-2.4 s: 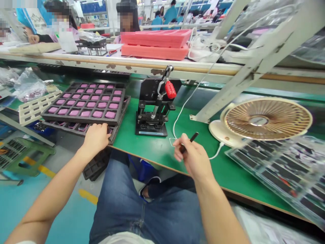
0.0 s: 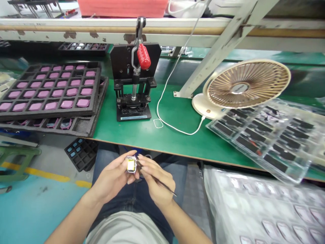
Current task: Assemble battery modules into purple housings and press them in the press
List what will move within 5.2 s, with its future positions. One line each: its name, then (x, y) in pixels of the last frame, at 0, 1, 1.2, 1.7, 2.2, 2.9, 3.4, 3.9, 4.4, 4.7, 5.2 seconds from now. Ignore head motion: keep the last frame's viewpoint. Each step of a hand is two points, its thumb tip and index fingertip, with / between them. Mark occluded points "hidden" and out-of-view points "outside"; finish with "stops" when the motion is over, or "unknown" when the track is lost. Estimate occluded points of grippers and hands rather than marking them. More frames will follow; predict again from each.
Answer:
black tweezers: (158, 182) (288, 120) (311, 116) (294, 109) outside (159, 194) (157, 192) (161, 183) (158, 177) (164, 180) (301, 242)
purple housing with yellow battery: (132, 165) (130, 169) (136, 174) hidden hidden (144, 165) (143, 164) (144, 166) (144, 173) (148, 177) (160, 188)
left hand: (131, 160)/(138, 152) (128, 164)/(130, 159) (134, 166)/(136, 162) unknown
right hand: (144, 171)/(142, 171) (270, 122)/(261, 124) (297, 123)/(296, 124) (282, 117)/(292, 118) (304, 114)/(312, 114) (148, 178)/(146, 175) (147, 177)/(146, 175) (145, 175)/(148, 175) (143, 181)/(146, 164) (143, 182)/(146, 169) (277, 228)/(272, 227)

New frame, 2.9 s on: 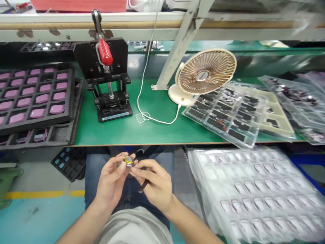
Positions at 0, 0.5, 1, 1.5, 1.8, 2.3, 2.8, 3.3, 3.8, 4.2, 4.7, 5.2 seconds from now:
black tweezers: (144, 185) (143, 183) (146, 174) (143, 169) (149, 171) (257, 191) (274, 196) (167, 172) (167, 187) (157, 196) (149, 200) (144, 190)
purple housing with yellow battery: (128, 161) (128, 161) (128, 162) (130, 168) (134, 171) (148, 179) (152, 181) (144, 178) (136, 177) (133, 178) (132, 177) (130, 173)
purple back cover: hidden hidden hidden hidden hidden hidden hidden (148, 170) (143, 173) (135, 176) (133, 175) (131, 171)
left hand: (125, 163)/(122, 159) (127, 164)/(121, 150) (129, 169)/(124, 156) (127, 176)/(126, 161) (129, 176)/(129, 163) (146, 175)/(146, 168) (151, 178)/(152, 170) (141, 180)/(144, 169) (134, 184)/(135, 167) (134, 186)/(133, 166) (132, 185)/(131, 166) (127, 171)/(127, 163)
right hand: (134, 173)/(130, 171) (133, 172)/(131, 170) (131, 171)/(133, 169) (130, 177)/(130, 160) (130, 177)/(131, 164) (241, 186)/(238, 186) (256, 185)/(255, 191) (150, 169)/(146, 171) (146, 182)/(145, 175) (139, 186)/(136, 180) (139, 184)/(134, 179) (133, 181)/(134, 170)

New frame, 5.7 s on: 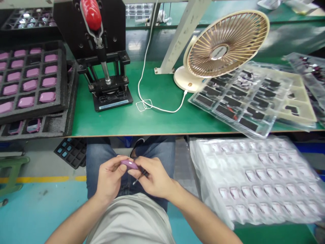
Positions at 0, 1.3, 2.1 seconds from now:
black tweezers: (139, 178) (146, 169) hidden
red-handled press lever: (91, 13) (91, 13) outside
purple housing with yellow battery: (129, 166) (130, 166) (119, 115)
purple back cover: (130, 164) (131, 165) (119, 114)
left hand: (128, 166)/(127, 158) (124, 165)/(133, 161) (119, 114)/(121, 113)
right hand: (131, 171)/(134, 172) (130, 156)/(135, 173) outside

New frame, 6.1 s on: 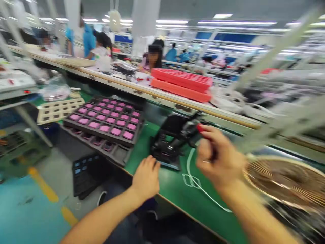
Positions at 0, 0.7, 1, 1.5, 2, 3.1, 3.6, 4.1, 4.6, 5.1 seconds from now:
black tweezers: hidden (158, 161) (137, 136) hidden hidden hidden hidden hidden hidden hidden
black foam tray of purple housings: (106, 117) (106, 117) (106, 117) (107, 116) (102, 110) hidden hidden hidden hidden hidden
left hand: (158, 176)/(162, 165) (148, 179)/(159, 176) (101, 149)/(102, 148) (86, 125)/(83, 127) (79, 109)/(82, 111) unknown
right hand: (203, 143)/(199, 132) (157, 158)/(153, 160) (137, 139)/(137, 142) (135, 123)/(138, 124) (132, 106)/(133, 108) unknown

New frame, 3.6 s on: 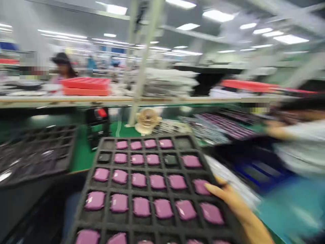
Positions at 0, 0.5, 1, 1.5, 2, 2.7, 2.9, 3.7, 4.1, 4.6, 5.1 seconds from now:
black tweezers: hidden outside outside outside hidden hidden hidden (176, 193) (157, 183) (135, 162) (139, 149)
black foam tray of purple housings: hidden (220, 198) (265, 142) (254, 127) (236, 127) (235, 121) (232, 122) stops

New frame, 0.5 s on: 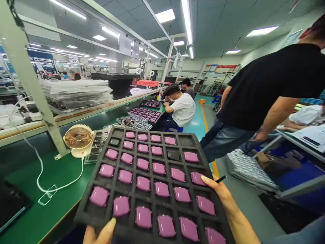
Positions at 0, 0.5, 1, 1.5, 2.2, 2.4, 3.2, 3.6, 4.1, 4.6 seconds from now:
black tweezers: (220, 180) (192, 121) (178, 112) hidden hidden hidden (110, 236) (87, 241) (57, 225) (70, 189)
black foam tray of purple housings: (152, 183) (160, 121) (155, 111) (149, 114) (146, 111) stops
right hand: (200, 175)/(193, 165) (182, 121)/(182, 123) (169, 112)/(169, 112) unknown

